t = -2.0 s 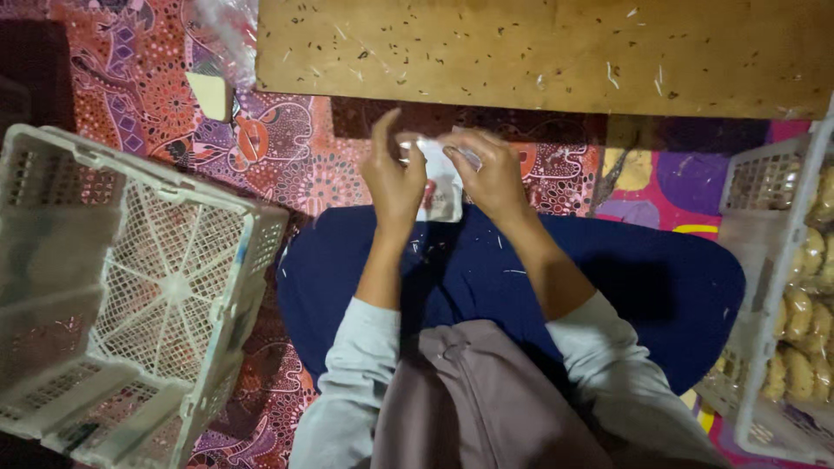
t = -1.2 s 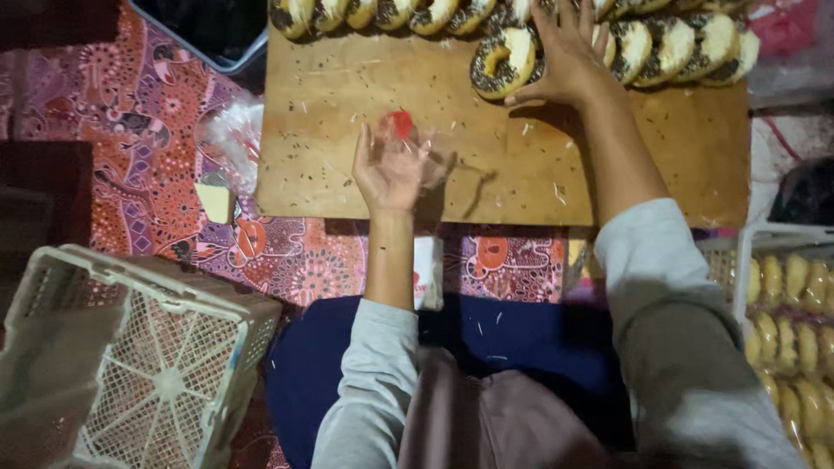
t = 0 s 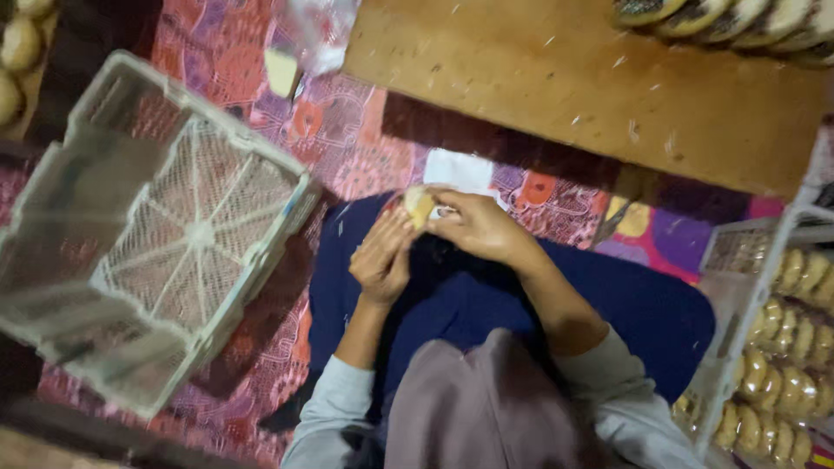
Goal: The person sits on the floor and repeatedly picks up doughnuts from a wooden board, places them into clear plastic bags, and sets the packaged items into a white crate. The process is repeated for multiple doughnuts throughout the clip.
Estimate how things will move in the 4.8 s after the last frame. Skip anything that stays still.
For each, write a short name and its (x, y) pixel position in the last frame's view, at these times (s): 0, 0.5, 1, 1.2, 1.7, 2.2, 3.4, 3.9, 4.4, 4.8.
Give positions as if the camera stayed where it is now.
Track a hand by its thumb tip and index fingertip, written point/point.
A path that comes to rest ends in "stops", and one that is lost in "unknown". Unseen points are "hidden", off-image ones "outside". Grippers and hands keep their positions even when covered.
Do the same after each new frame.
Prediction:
doughnut with chocolate sprinkles and white topping: (416, 206) (363, 275) (380, 265) (382, 275) (390, 244) (523, 210) (533, 215) stops
doughnut with chocolate sprinkles and white topping: (646, 9) hidden hidden hidden hidden hidden hidden (537, 127) (512, 114) (423, 222)
clear plastic bag with red logo: (412, 206) (371, 266) (385, 260) (384, 269) (390, 246) (523, 211) (533, 215) stops
clear plastic bag with red logo: hidden hidden hidden hidden hidden (461, 188) (530, 65) (521, 67) (539, 93) (422, 222)
left hand: (407, 226)/(406, 215) (346, 252)/(348, 241) (350, 262)/(342, 247) (325, 248)/(359, 242) (365, 259)/(364, 272) (455, 186)/(458, 171) (504, 37)/(507, 30) (480, 44)/(499, 23) (544, 168)/(513, 139) (417, 241)/(421, 233)
right hand: (431, 226)/(428, 191) (355, 263)/(341, 246) (403, 273)/(396, 245) (403, 250)/(387, 245) (418, 245)/(424, 247) (532, 189)/(542, 179) unknown

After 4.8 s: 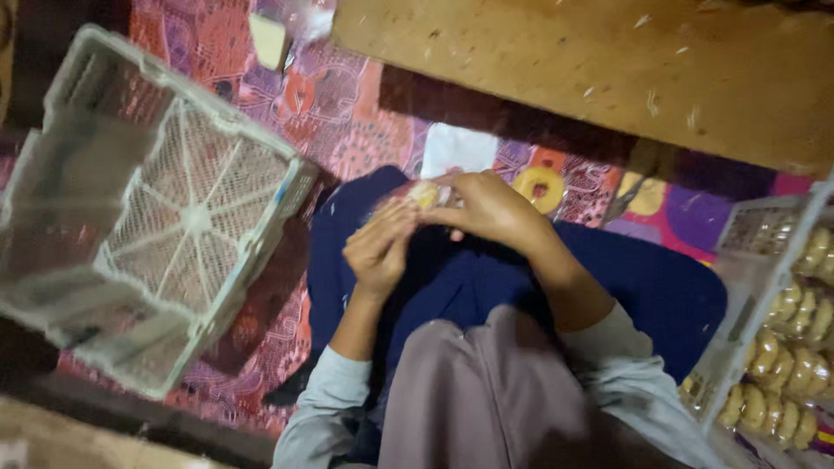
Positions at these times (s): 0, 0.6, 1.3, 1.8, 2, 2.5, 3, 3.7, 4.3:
doughnut with chocolate sprinkles and white topping: (538, 190) (538, 190) (538, 190) (538, 190) (551, 193) (545, 180) (574, 181) (559, 204) (549, 227)
doughnut with chocolate sprinkles and white topping: (422, 197) (354, 270) (379, 272) (372, 238) (389, 234) (573, 172) (593, 182) (606, 202) (598, 226)
clear plastic bag with red logo: (538, 190) (538, 190) (538, 190) (538, 190) (551, 193) (545, 180) (574, 181) (558, 206) (547, 230)
clear plastic bag with red logo: (417, 198) (356, 267) (377, 265) (372, 237) (389, 233) (573, 172) (591, 184) (603, 207) (596, 231)
left hand: (412, 219)/(415, 211) (355, 241)/(357, 232) (338, 238)/(365, 238) (352, 257)/(353, 273) (364, 251)/(367, 265) (540, 176)/(526, 168) (543, 168)/(554, 166) (531, 232)/(537, 221) (535, 243)/(533, 242)
right hand: (431, 217)/(433, 185) (362, 249)/(342, 224) (406, 227)/(390, 230) (420, 230)/(431, 235) (492, 188)/(512, 167) (562, 174)/(584, 167) (623, 163)/(614, 161) (609, 185)/(576, 177) (592, 201)/(559, 200)

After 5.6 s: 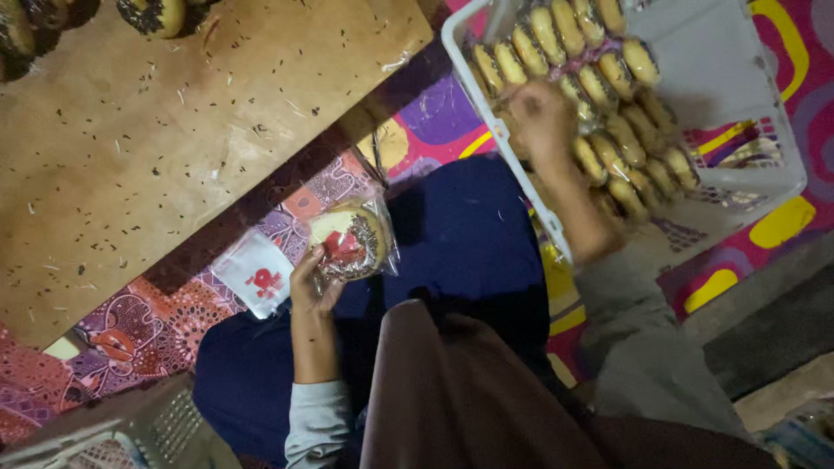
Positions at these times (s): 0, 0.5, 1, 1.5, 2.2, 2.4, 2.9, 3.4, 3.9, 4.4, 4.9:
doughnut with chocolate sprinkles and white topping: (347, 242) (335, 229) (410, 190) (509, 53) (481, 64) stops
clear plastic bag with red logo: (349, 240) (338, 227) (410, 190) (509, 53) (481, 64) stops
clear plastic bag with red logo: hidden hidden hidden hidden hidden hidden (279, 278) (279, 278) (242, 311) (202, 357) (72, 364)
left hand: (318, 250)/(331, 228) (304, 241)/(316, 225) (390, 209)/(384, 165) (330, 175)/(343, 202) (293, 310)/(287, 300) (247, 301)/(239, 293) (273, 285)/(258, 281) (267, 284)/(256, 282) (211, 325)/(167, 344) (168, 368)/(160, 372) (46, 371)/(29, 374)
right hand: (511, 97)/(510, 103) (489, 92)/(492, 87) (443, 205)/(452, 136) (530, 52)/(543, 26) (518, 99)/(518, 63) (417, 265)/(383, 251) (264, 274)/(256, 255) (262, 265)/(257, 247) (232, 296)/(233, 291) (177, 368)/(157, 358) (65, 388)/(49, 379)

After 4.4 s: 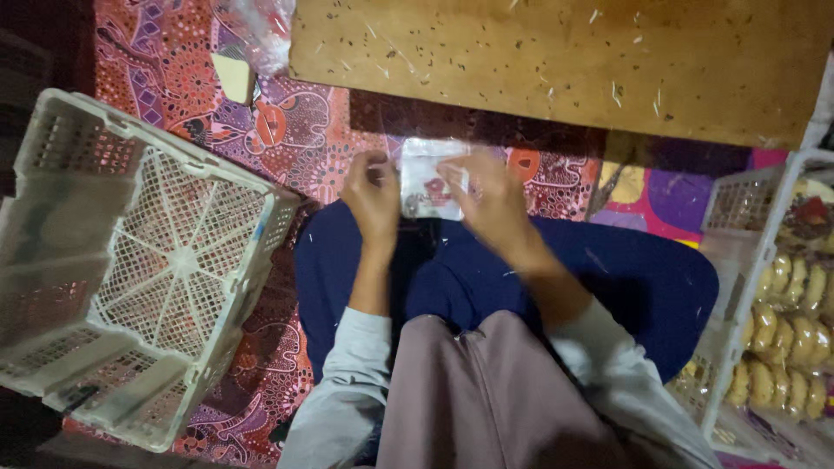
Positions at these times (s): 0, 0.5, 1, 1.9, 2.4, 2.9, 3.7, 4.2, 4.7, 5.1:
doughnut with chocolate sprinkles and white topping: hidden hidden outside (293, 121) (277, 156) (302, 135) (323, 157) (339, 166) (339, 147) (346, 171)
clear plastic bag with red logo: (425, 182) (341, 80) (245, 20) (266, 84) (231, 135) (292, 114) (319, 117) (333, 150) (340, 115) (337, 147)
left hand: (387, 161)/(382, 157) (313, 61)/(299, 49) (204, 20)/(210, 1) (253, 106)/(228, 71) (293, 164)/(296, 117) (348, 175)/(280, 170) (295, 144)/(322, 112) (289, 142)/(289, 131) (351, 142)/(352, 119) (301, 144)/(306, 139)
right hand: (439, 176)/(439, 154) (346, 95)/(340, 75) outside (326, 143)/(306, 61) (323, 183)/(288, 106) (335, 165)/(320, 94) (354, 183)/(341, 121) (369, 194)/(354, 132) (364, 175)/(358, 113) (379, 196)/(357, 136)

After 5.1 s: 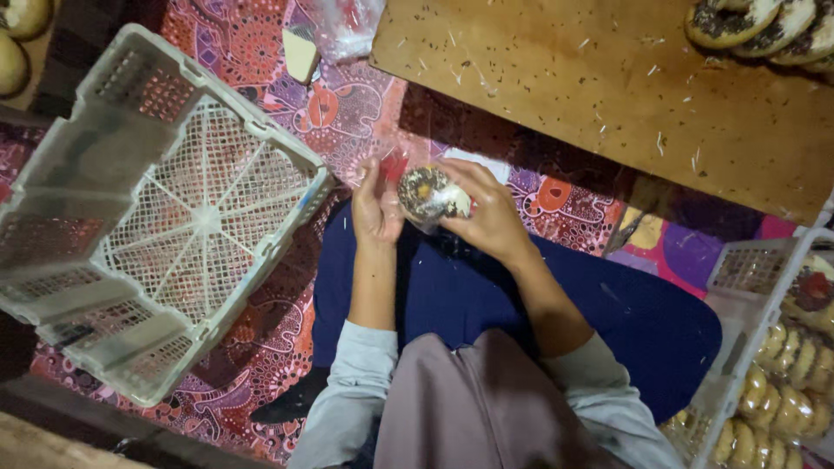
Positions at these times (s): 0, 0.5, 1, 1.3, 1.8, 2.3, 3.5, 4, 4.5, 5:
doughnut with chocolate sprinkles and white topping: (433, 195) (447, 265) (447, 301) (498, 251) (461, 227) (474, 240) (569, 116) (569, 116) (561, 119) (477, 164)
clear plastic bag with red logo: (399, 169) (400, 187) (420, 210) (412, 196) (412, 200) (415, 207) (453, 213) (476, 191) (437, 172) (468, 150)
left hand: (372, 159)/(377, 156) (381, 171)/(389, 164) (396, 183)/(396, 176) (397, 179)/(405, 174) (394, 182)/(382, 178) (397, 188)/(393, 181) (440, 196)/(443, 182) (448, 182)/(444, 150) (422, 150)/(432, 139) (438, 169)/(468, 142)
right hand: (443, 225)/(441, 166) (463, 290)/(436, 239) (461, 317)/(434, 277) (500, 281)/(501, 220) (466, 255)/(475, 198) (473, 266)/(488, 215) (487, 211)/(486, 200) (474, 230)/(475, 200) (540, 149)/(582, 107) (467, 196)/(499, 143)

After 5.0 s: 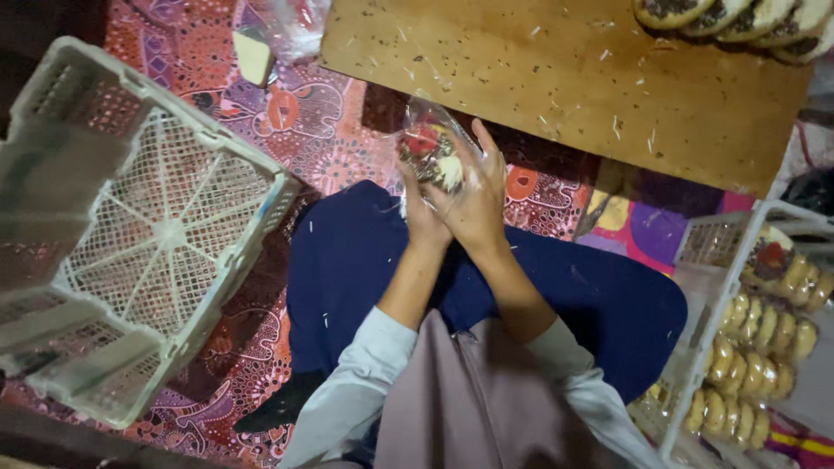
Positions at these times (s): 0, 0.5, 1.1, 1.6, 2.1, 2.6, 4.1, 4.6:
doughnut with chocolate sprinkles and white topping: (431, 155) (366, 253) (343, 308) (339, 320) (354, 281) (368, 303) (519, 186) (519, 186)
clear plastic bag with red logo: (426, 138) (356, 258) (328, 304) (338, 311) (349, 270) (366, 299) (519, 186) (519, 186)
clear plastic bag with red logo: hidden hidden hidden hidden hidden (430, 199) (438, 173) (450, 166)
left hand: (396, 162)/(426, 129) (365, 268)/(365, 262) (310, 276)/(331, 268) (329, 275)/(344, 269) (348, 292)/(352, 272) (344, 285)/(351, 277) (446, 185)/(444, 162) (441, 167)/(441, 164)
right hand: (427, 188)/(452, 131) (393, 259)/(384, 235) (352, 276)/(349, 259) (338, 292)/(314, 278) (396, 307)/(392, 255) (388, 260)/(373, 261) (452, 173)/(457, 167) (452, 153)/(450, 113)

